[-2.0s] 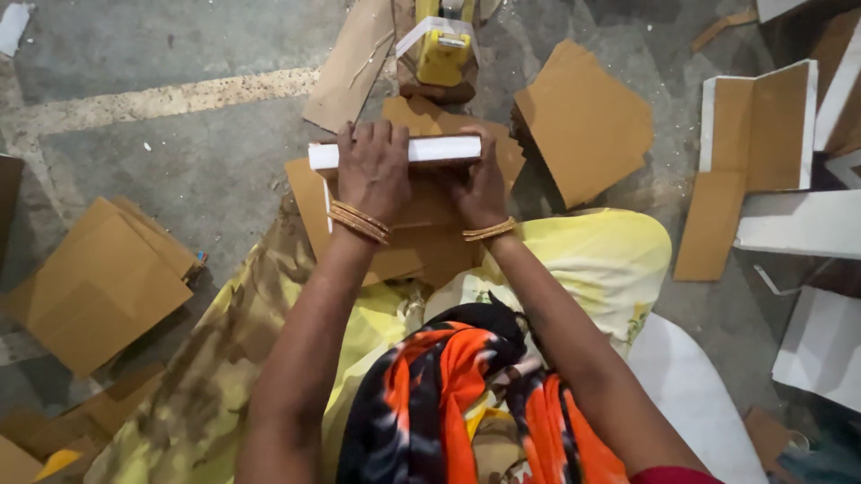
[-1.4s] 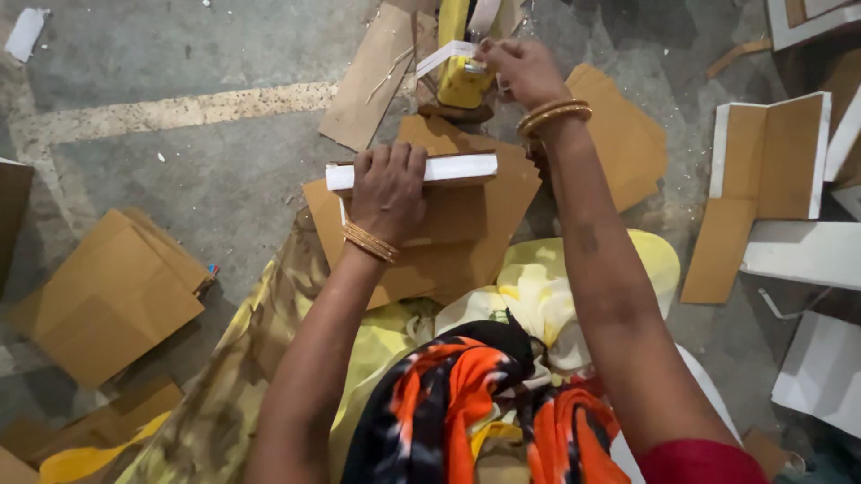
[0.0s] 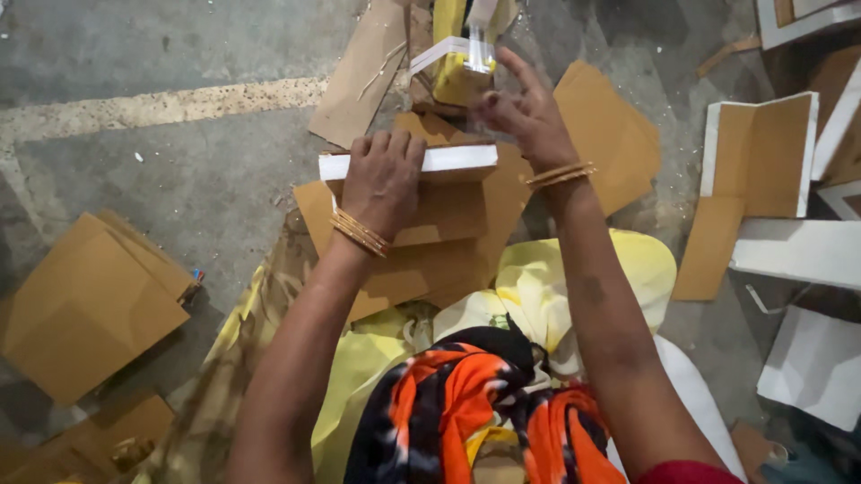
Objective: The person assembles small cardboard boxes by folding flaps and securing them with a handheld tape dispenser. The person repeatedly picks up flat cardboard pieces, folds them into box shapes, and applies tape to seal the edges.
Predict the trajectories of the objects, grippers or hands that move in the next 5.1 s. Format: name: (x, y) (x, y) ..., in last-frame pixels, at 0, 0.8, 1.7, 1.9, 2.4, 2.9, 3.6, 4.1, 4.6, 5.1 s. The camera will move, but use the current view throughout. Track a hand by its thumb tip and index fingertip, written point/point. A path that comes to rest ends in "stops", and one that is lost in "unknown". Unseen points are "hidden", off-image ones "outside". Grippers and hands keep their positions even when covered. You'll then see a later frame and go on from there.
brown cardboard box with white edge: (412, 186) (424, 208) (418, 200) (451, 198) (470, 207) (491, 181) (493, 186) (487, 186) (493, 189) (495, 218)
left hand: (410, 170)/(416, 151) (430, 195)/(440, 176) (422, 187)/(436, 166) (397, 194)/(413, 159) (399, 189)/(412, 163) (429, 168)/(436, 141) (456, 182)/(440, 150) (425, 187)/(429, 141) (440, 189)/(444, 150) (423, 222)/(443, 184)
right hand: (490, 104)/(502, 57) (476, 179)/(476, 131) (474, 189)/(478, 179) (510, 179)/(508, 173) (498, 54)/(493, 64) (451, 203)/(449, 195) (444, 209)/(434, 197) (474, 106)/(493, 54) (463, 118)/(493, 50) (457, 143)/(479, 74)

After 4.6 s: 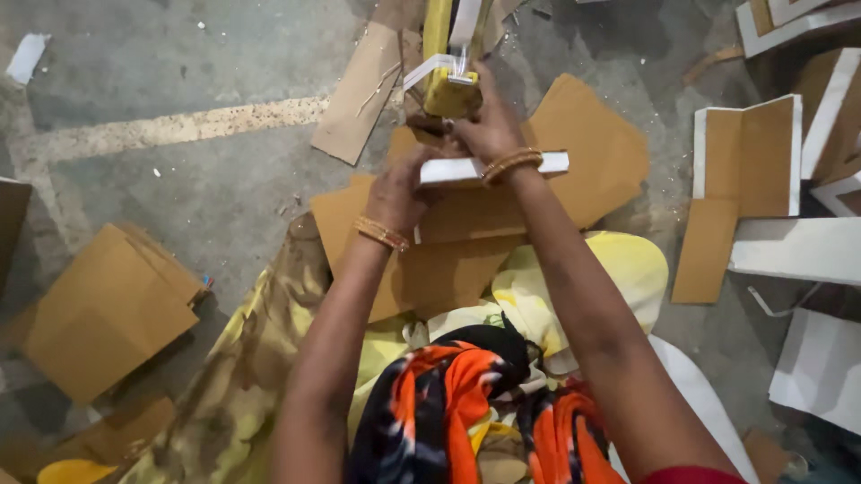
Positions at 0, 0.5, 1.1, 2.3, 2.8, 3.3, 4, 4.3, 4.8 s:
brown cardboard box with white edge: (484, 191) (488, 218) (484, 226) (475, 169) (424, 210) (404, 199) (404, 199) (408, 199) (410, 193)
left hand: (434, 195)/(435, 157) (419, 227)/(435, 189) (447, 231)/(450, 182) (422, 211)/(429, 157) (410, 198)/(412, 181) (408, 194)/(403, 159) (410, 176)/(412, 167) (410, 177)/(412, 165) (414, 170)/(415, 160)
right hand: (453, 126)/(477, 61) (448, 149)/(466, 84) (442, 164)/(450, 139) (477, 224)/(481, 205) (491, 211)/(515, 179) (462, 197)/(449, 154) (473, 168)/(460, 127) (474, 53)/(466, 64) (461, 202)/(460, 200)

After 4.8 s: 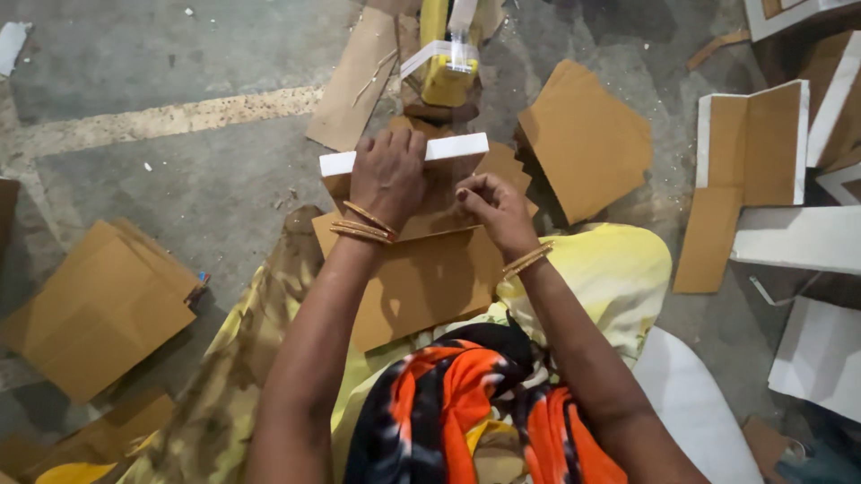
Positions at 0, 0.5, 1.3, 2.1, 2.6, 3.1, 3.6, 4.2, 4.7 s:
brown cardboard box with white edge: (410, 181) (410, 182) (411, 188) (435, 223) (434, 222) (466, 201) (464, 196) (494, 180) (497, 181)
left hand: (415, 158)/(416, 148) (419, 170)/(418, 149) (411, 164)/(417, 149) (445, 205)/(450, 191) (442, 207)/(450, 188) (387, 190)/(406, 165) (401, 179)/(417, 156) (457, 167)/(449, 140) (442, 176)/(439, 144)
right hand: (462, 192)/(461, 190) (470, 179)/(484, 169) (452, 110)/(472, 49) (485, 181)/(482, 152) (477, 206)/(481, 196) (558, 147)/(538, 133) (477, 130)/(476, 123) (447, 195)/(441, 188) (486, 177)/(490, 157)

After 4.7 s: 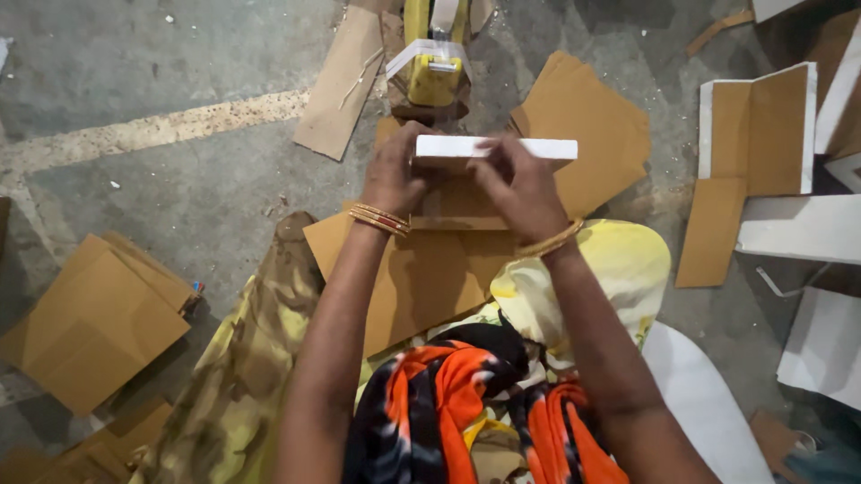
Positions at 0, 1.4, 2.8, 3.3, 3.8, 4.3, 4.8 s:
brown cardboard box with white edge: (490, 175) (493, 201) hidden hidden hidden hidden hidden
stack of flat brown cardboard sheets: (410, 272) (410, 272) (410, 272) (423, 248) (443, 234) (444, 236) (472, 191)
left hand: (434, 172)/(429, 139) (452, 205)/(444, 165) (387, 202)/(367, 172) (383, 203)/(341, 159) (392, 175)/(361, 137) (400, 162)/(379, 130) (356, 193)/(343, 182)
right hand: (478, 171)/(482, 150) (457, 156)/(448, 125) (413, 196)/(389, 107) (460, 235)/(490, 189) (457, 237)/(491, 185) (463, 225)/(475, 203) (537, 194)/(536, 175)

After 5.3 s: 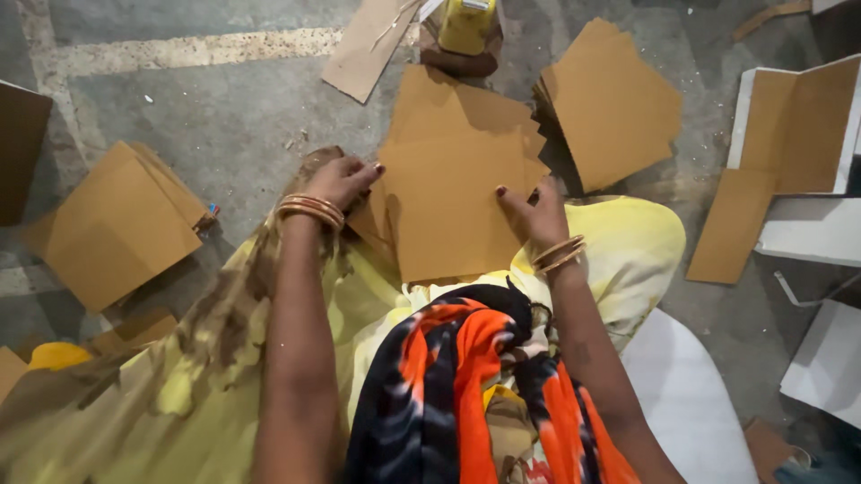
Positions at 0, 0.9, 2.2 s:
stack of flat brown cardboard sheets: (455, 195) (497, 129) (464, 138)
left hand: (376, 171)/(366, 180) (399, 153)/(384, 105) (402, 144)/(391, 126)
right hand: (501, 192)/(508, 183) (524, 180)/(559, 136) (506, 167)/(536, 130)

